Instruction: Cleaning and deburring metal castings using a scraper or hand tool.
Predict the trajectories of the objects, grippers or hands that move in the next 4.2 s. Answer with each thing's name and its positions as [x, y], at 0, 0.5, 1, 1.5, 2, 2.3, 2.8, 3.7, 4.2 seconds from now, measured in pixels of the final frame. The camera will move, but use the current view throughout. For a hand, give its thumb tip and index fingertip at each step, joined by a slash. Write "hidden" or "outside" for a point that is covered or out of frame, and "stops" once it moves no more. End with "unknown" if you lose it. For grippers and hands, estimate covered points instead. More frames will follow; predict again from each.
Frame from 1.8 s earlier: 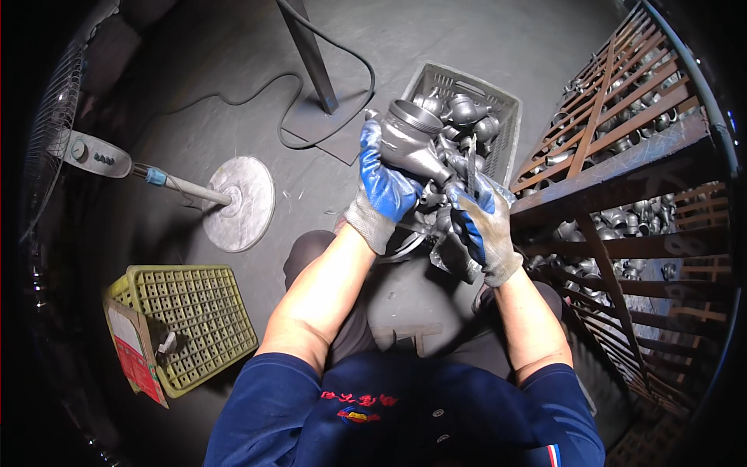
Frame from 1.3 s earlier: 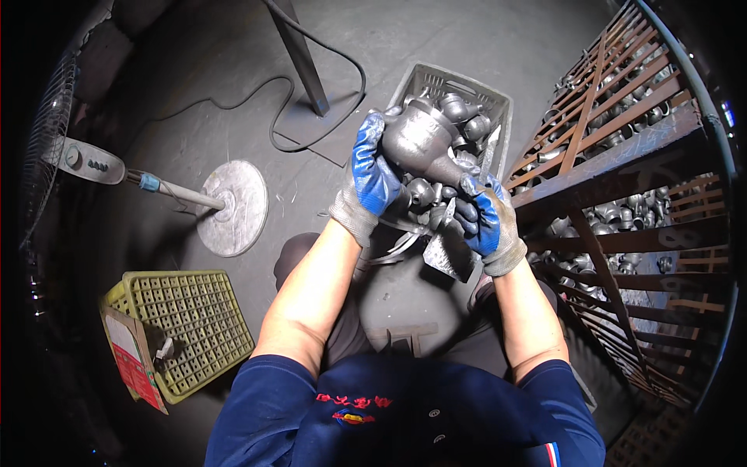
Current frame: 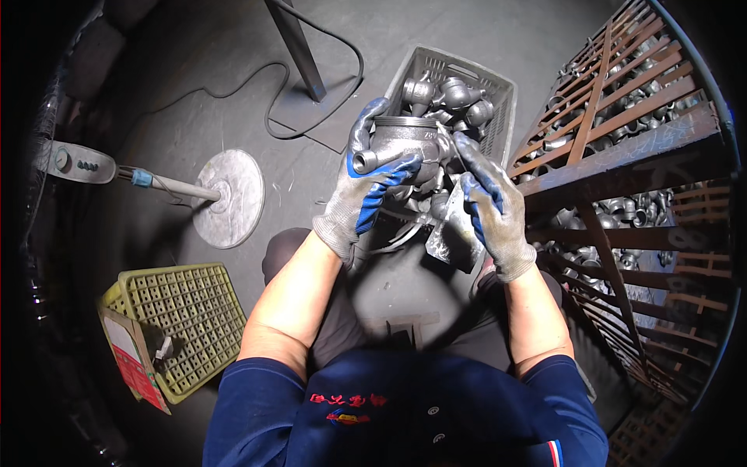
silver metal valve casting: [404, 148] [407, 149] [407, 152] [411, 155] [413, 161] [418, 162] [408, 162] stops
thin metal scraper blade: [451, 146] [438, 152] [440, 161] [452, 172] [453, 165] [454, 163] [458, 157] [445, 163] [440, 167]
left hand: [415, 158]/[389, 107] [426, 163]/[394, 111] [427, 166]/[395, 115] [425, 172]/[398, 115] [430, 173]/[409, 123] [431, 172]/[414, 125] [419, 171]/[408, 134] [421, 167]/[398, 120] [422, 173]/[399, 123]
right hand: [470, 180]/[465, 146] [458, 197]/[455, 167] [454, 205]/[453, 169] [479, 197]/[464, 176] [478, 195]/[471, 168] [471, 194]/[470, 166] [477, 188]/[477, 166] [468, 191]/[464, 170] [462, 196]/[458, 171]

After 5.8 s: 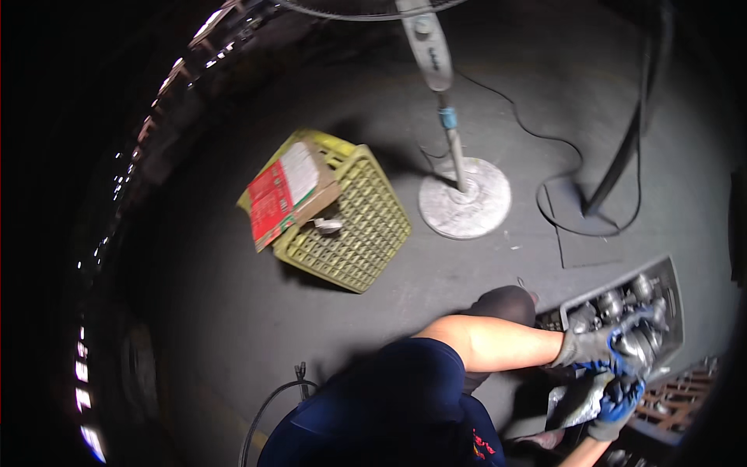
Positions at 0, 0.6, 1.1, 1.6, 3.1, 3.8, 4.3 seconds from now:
silver metal valve casting: [636, 348] [609, 354] [601, 363] [620, 331] [629, 325] [631, 334] [631, 331]
thin metal scraper blade: hidden hidden hidden [601, 400] [583, 409] [618, 365] [618, 359]
left hand: [627, 372]/[653, 321] [620, 349]/[614, 340] [609, 359]/[614, 359] [605, 314]/[614, 311] [599, 347]/[613, 328] [610, 354]/[623, 349] [610, 352]/[621, 349]
right hand: [625, 383]/[627, 380] [638, 354]/[635, 337] [630, 363]/[628, 346] [604, 402]/[615, 388] [580, 424]/[579, 411] [603, 395]/[617, 374] [601, 389]/[618, 371]

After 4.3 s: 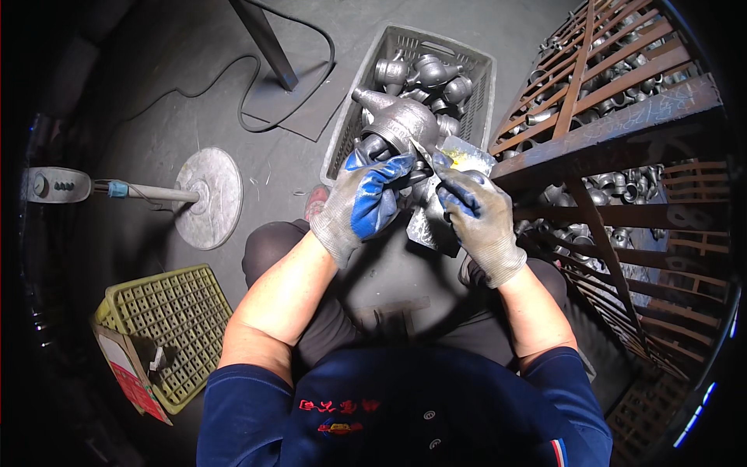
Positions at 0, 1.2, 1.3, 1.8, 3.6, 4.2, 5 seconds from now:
silver metal valve casting: [403, 127] [401, 127] [403, 127] [402, 134] [385, 118] [393, 131] [408, 148]
thin metal scraper blade: [427, 160] [429, 161] [432, 157] [449, 149] [449, 142] [462, 225] [463, 193]
left hand: [403, 170]/[416, 151] [406, 172]/[420, 147] [412, 170]/[417, 143] [398, 149]/[403, 138] [393, 176]/[400, 149] [373, 152]/[381, 135] [399, 169]/[412, 149]
right hand: [448, 199]/[442, 168] [460, 195]/[448, 167] [459, 193]/[450, 166] [469, 185]/[458, 158] [481, 194]/[469, 169] [479, 243]/[472, 227] [489, 220]/[473, 204]

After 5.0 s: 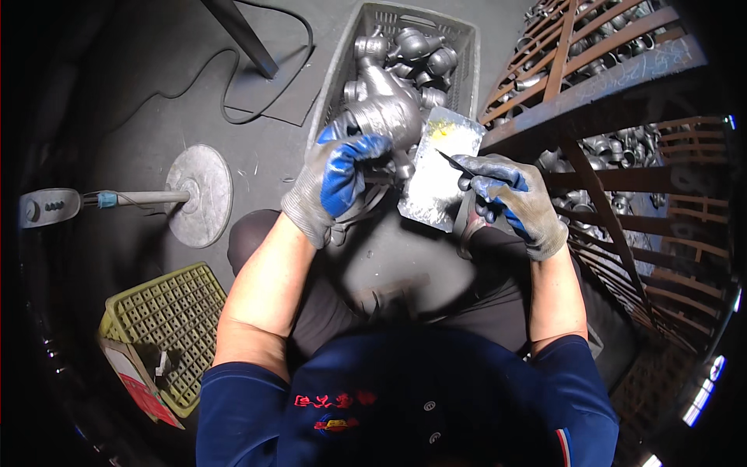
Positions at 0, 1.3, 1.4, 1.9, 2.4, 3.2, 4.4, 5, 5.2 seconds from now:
silver metal valve casting: [389, 117] [409, 147] [409, 147] [411, 149] [407, 149] [431, 150] [444, 146] [435, 149] [426, 138]
thin metal scraper blade: [453, 161] [433, 157] [430, 155] [432, 157] [475, 105] [481, 75] [495, 78] [483, 76] [490, 75]
left hand: [381, 139]/[394, 118] [401, 173]/[419, 150] [399, 172]/[417, 146] [401, 170]/[418, 148] [410, 163]/[412, 138] [423, 174]/[431, 147] [422, 165]/[426, 136] [417, 167]/[426, 153] [410, 151]/[416, 128]
right hand: [482, 188]/[464, 172] [475, 180]/[456, 155] [475, 178]/[456, 152] [476, 179]/[458, 154] [479, 142]/[470, 117] [470, 132]/[455, 100] [472, 103]/[461, 92] [466, 105]/[458, 96] [495, 97]/[490, 79]

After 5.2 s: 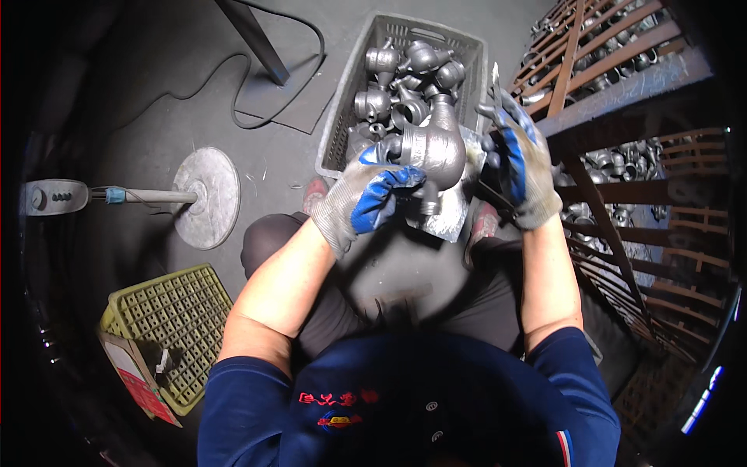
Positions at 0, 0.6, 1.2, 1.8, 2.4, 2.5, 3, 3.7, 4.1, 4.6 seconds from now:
silver metal valve casting: [434, 153] [397, 112] [393, 118] [406, 129] [422, 136] [428, 141] [449, 163] [470, 131] [467, 131] [458, 132]
thin metal scraper blade: [496, 93] [430, 150] [436, 130] [448, 133] [484, 103] [498, 102] [492, 90] [542, 102] [540, 103] [536, 101]
left hand: [418, 166]/[425, 143] [401, 151]/[412, 136] [411, 160]/[409, 129] [405, 137]/[404, 130] [409, 152]/[410, 139] [413, 151]/[414, 143] [424, 184]/[431, 158] [432, 168]/[437, 134] [435, 159]/[441, 114] [432, 165]/[433, 116]
right hand: [501, 115]/[496, 97] [456, 186]/[444, 151] [457, 163]/[449, 132] [462, 165]/[456, 136] [487, 132]/[479, 115] [491, 130]/[477, 111] [478, 133]/[470, 113] [522, 107]/[500, 105] [519, 112]/[499, 107] [512, 107]/[495, 107]

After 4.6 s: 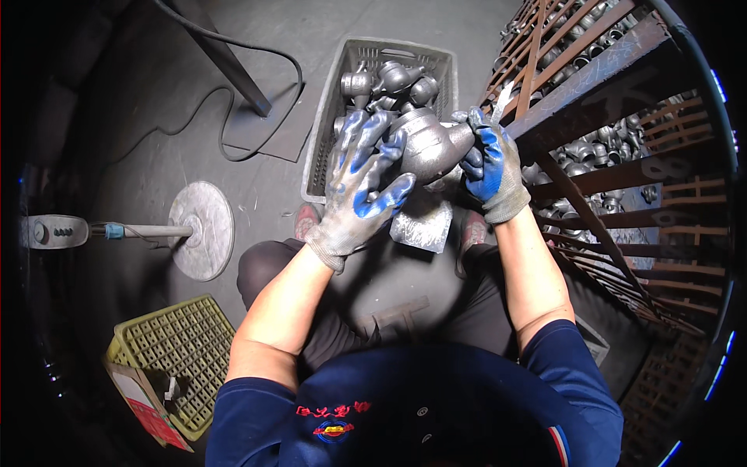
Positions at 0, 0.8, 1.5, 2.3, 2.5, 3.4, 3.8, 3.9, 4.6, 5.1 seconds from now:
silver metal valve casting: [427, 146] [384, 144] [379, 147] [378, 151] [386, 155] hidden hidden hidden hidden hidden
thin metal scraper blade: [501, 105] [455, 108] [449, 118] [448, 119] [465, 127] [434, 201] [448, 149] [455, 137] [440, 144] [436, 149]
silver metal valve casting: [345, 171] [345, 171] [345, 171] [345, 171] [345, 171] [345, 171] [345, 171] [345, 171] [342, 164] [350, 129]
left hand: [405, 181]/[400, 134] [323, 130]/[349, 132] [348, 129]/[346, 128] [333, 129]/[341, 133] [345, 129]/[349, 128] unknown
right hand: [478, 114]/[462, 117] [438, 133]/[428, 127] [433, 145]/[424, 136] [445, 129]/[419, 141] [457, 139]/[435, 148] [434, 200]/[422, 185] [456, 179]/[439, 159] [467, 174]/[449, 157] [450, 168]/[433, 158] [426, 166]/[420, 150]

